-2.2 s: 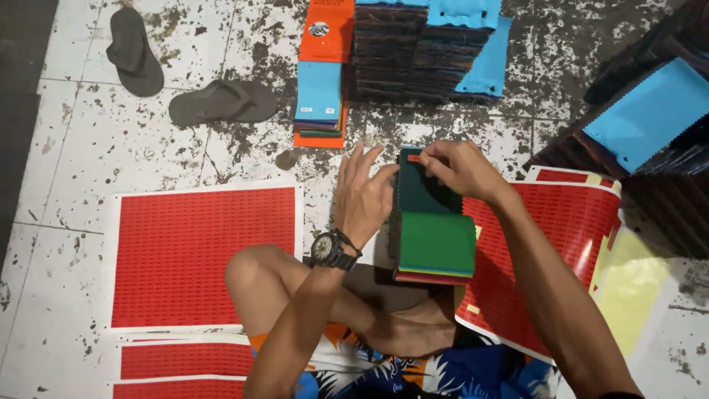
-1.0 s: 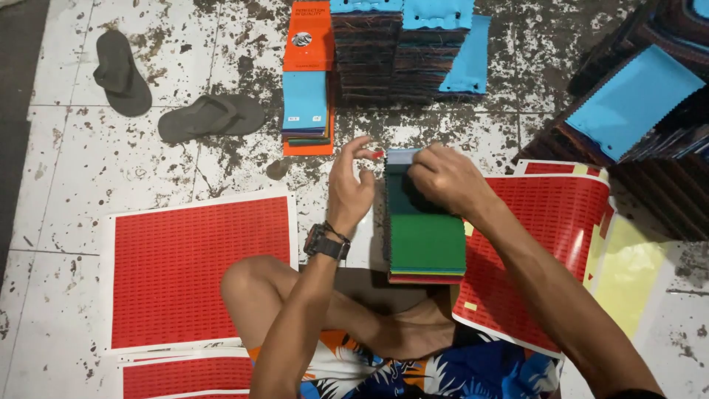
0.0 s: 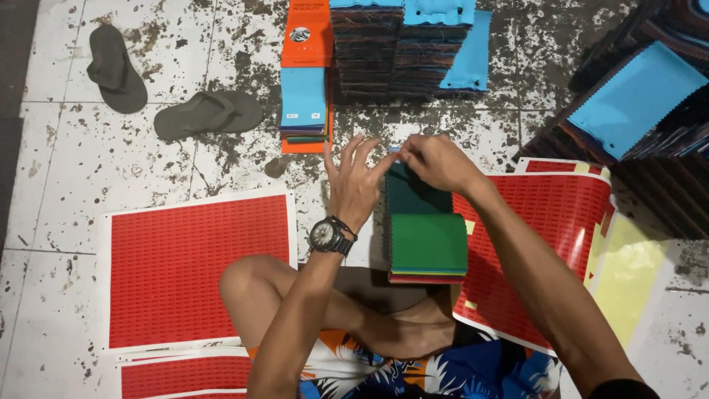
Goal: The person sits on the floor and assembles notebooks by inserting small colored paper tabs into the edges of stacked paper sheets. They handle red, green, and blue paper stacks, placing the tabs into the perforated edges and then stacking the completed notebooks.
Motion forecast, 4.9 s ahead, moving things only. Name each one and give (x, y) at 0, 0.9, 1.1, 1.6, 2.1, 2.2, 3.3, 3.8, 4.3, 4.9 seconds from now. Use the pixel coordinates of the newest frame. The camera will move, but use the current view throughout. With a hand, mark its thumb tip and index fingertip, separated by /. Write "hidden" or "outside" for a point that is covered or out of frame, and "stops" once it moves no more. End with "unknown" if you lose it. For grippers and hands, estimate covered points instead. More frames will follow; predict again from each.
small red sticker: hidden (379, 159) (383, 164) (397, 163) (397, 161) (397, 157) (397, 156) hidden hidden hidden
left hand: (369, 167)/(391, 159) (356, 168)/(365, 135) (361, 163)/(370, 129) (377, 168)/(385, 139) (395, 166)/(390, 163) (390, 164)/(385, 158) (366, 163)/(383, 149) (364, 164)/(369, 130) (362, 162)/(370, 130) (364, 164)/(383, 155)
right hand: (404, 163)/(404, 164) (412, 170)/(420, 170) (403, 176)/(399, 165) (405, 169)/(403, 168) (405, 168)/(405, 166) (404, 164)/(404, 163) (413, 155)/(416, 156) (407, 179)/(401, 168) (403, 169)/(394, 153) (402, 164)/(400, 163)

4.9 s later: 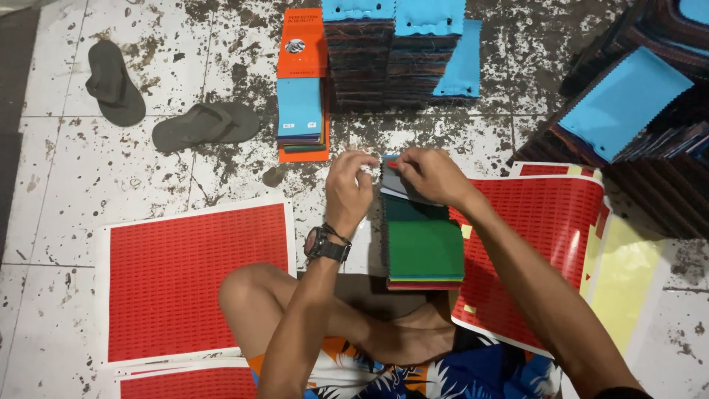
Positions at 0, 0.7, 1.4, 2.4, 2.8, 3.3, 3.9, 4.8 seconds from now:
small red sticker: hidden hidden (370, 145) (395, 163) (394, 164) (393, 166) hidden hidden
left hand: (359, 172)/(378, 162) (377, 171)/(389, 167) (364, 153)/(373, 137) (365, 155)/(369, 148) (374, 174)/(385, 166) (368, 177)/(383, 162) (370, 176)/(388, 171) (360, 181)/(387, 172)
right hand: (397, 171)/(396, 170) (415, 163)/(411, 152) (409, 167)/(417, 171) (403, 169)/(401, 170) (399, 172)/(401, 172) (410, 165)/(412, 163) (417, 208)/(403, 168) (417, 215)/(428, 224)

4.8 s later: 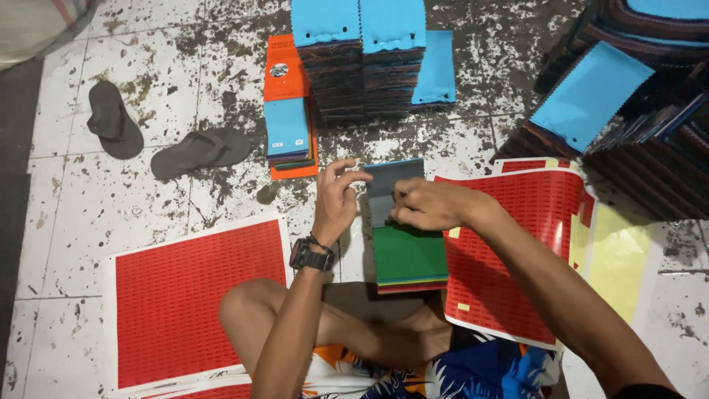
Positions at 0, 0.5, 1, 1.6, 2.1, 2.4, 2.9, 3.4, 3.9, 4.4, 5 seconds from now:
fabric swatch book: (408, 227) (389, 219) stops
left hand: (342, 189)/(366, 179) (458, 243)/(479, 238) (541, 312)/(566, 295) (545, 313)/(561, 298) (550, 315)/(566, 296) (573, 304)/(570, 297) (544, 307)/(571, 284) (566, 290)/(559, 260) (552, 297)/(586, 273) (554, 281)/(547, 235) (547, 290)/(571, 252)
right hand: (395, 216)/(409, 224) (523, 224)/(515, 206) (566, 314)/(567, 304) (555, 308)/(563, 308) (573, 311)/(574, 310) (578, 320)/(582, 308) (551, 300)/(559, 301) (567, 308)/(577, 297) (561, 295)/(565, 297) (564, 295)/(574, 291) (562, 291)/(563, 293)

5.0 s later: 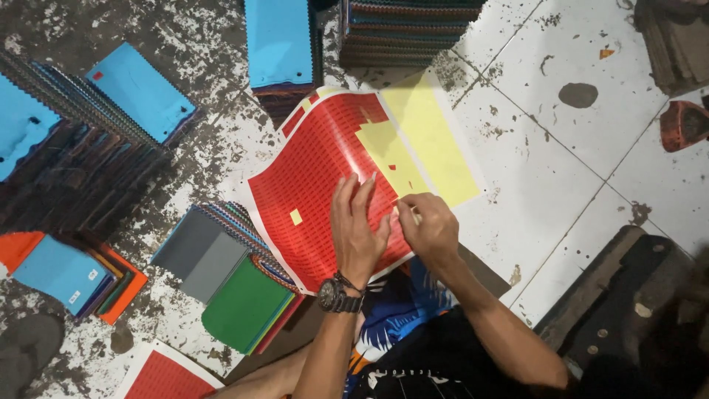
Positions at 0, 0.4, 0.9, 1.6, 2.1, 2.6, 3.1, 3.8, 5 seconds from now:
left hand: (387, 215)/(370, 180) (393, 215)/(350, 183) (379, 209)/(358, 173) (337, 200)/(322, 179) (361, 197)/(334, 178) (373, 208)/(342, 172) (372, 206)/(343, 173) (329, 186)/(320, 169) (283, 201)/(273, 180)
right hand: (399, 204)/(402, 203) (399, 224)/(394, 209) (387, 205)/(394, 195) (388, 207)/(386, 207) (388, 195)/(395, 186) (382, 201)/(394, 189) (382, 196)/(391, 192) (362, 230)/(369, 207) (341, 251)/(342, 243)

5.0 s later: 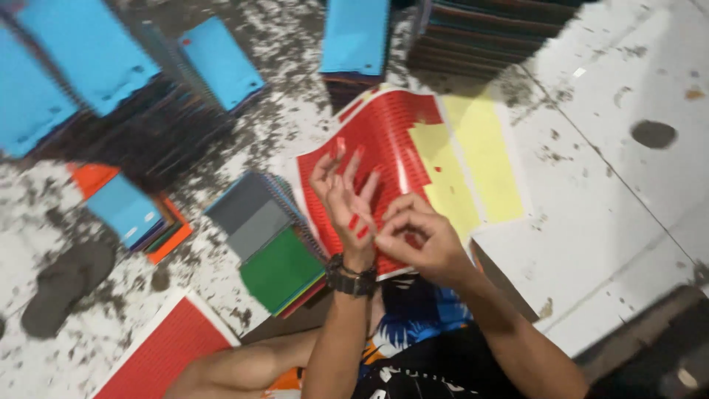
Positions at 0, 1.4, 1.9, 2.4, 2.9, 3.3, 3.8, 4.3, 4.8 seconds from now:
fabric swatch book: (266, 244) (266, 244) (282, 241) (286, 238) (277, 244) (282, 241) (288, 237) (286, 239) (275, 247)
small red sticker: hidden hidden hidden hidden (206, 228) (218, 214) (225, 211) hidden hidden
left hand: (336, 180)/(330, 159) (201, 259)/(198, 246) (205, 250)/(213, 227) (200, 249)/(199, 225) (199, 249)/(177, 222) (198, 250)/(191, 223) (209, 239)/(219, 223) (188, 258)/(172, 229) (197, 247)/(176, 215)
right hand: (380, 239)/(382, 231) (230, 221)/(231, 219) (229, 215)/(235, 211) (230, 201)/(237, 198) (228, 226)/(218, 218) (225, 215)/(226, 213) (243, 211)/(240, 208) (227, 204)/(241, 200) (219, 231)/(218, 228)

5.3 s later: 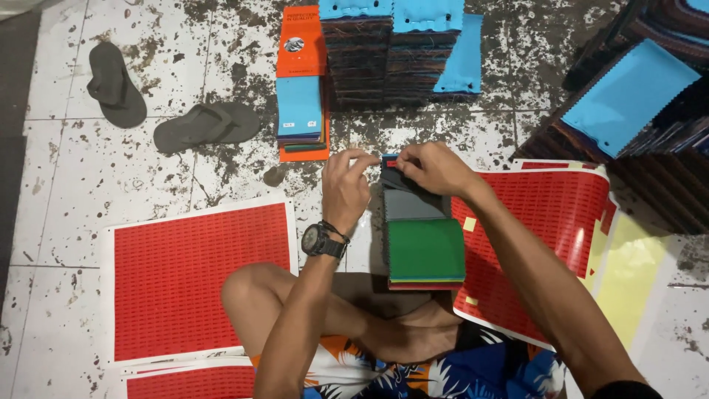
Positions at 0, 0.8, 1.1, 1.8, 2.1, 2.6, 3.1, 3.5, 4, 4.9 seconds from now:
small red sticker: hidden hidden (376, 165) (391, 165) (394, 163) (393, 166) hidden hidden hidden hidden
small red sticker: hidden hidden hidden hidden hidden hidden (364, 179) (384, 181) (392, 165) hidden
left hand: (356, 174)/(378, 165) (352, 171)/(373, 148) (352, 171)/(354, 135) (354, 168)/(378, 154) (367, 167)/(386, 165) (362, 168)/(385, 156) (371, 151)/(380, 136) (383, 141)/(382, 136) (359, 164)/(374, 157) (360, 169)/(380, 157)
right hand: (400, 172)/(400, 171) (408, 159)/(413, 162) (409, 173)/(418, 178) (398, 168)/(397, 167) (399, 171)/(400, 171) (408, 162)/(414, 160) (409, 186)/(407, 178) (393, 186)/(388, 182) (403, 168)/(401, 169) (408, 157)/(414, 164)

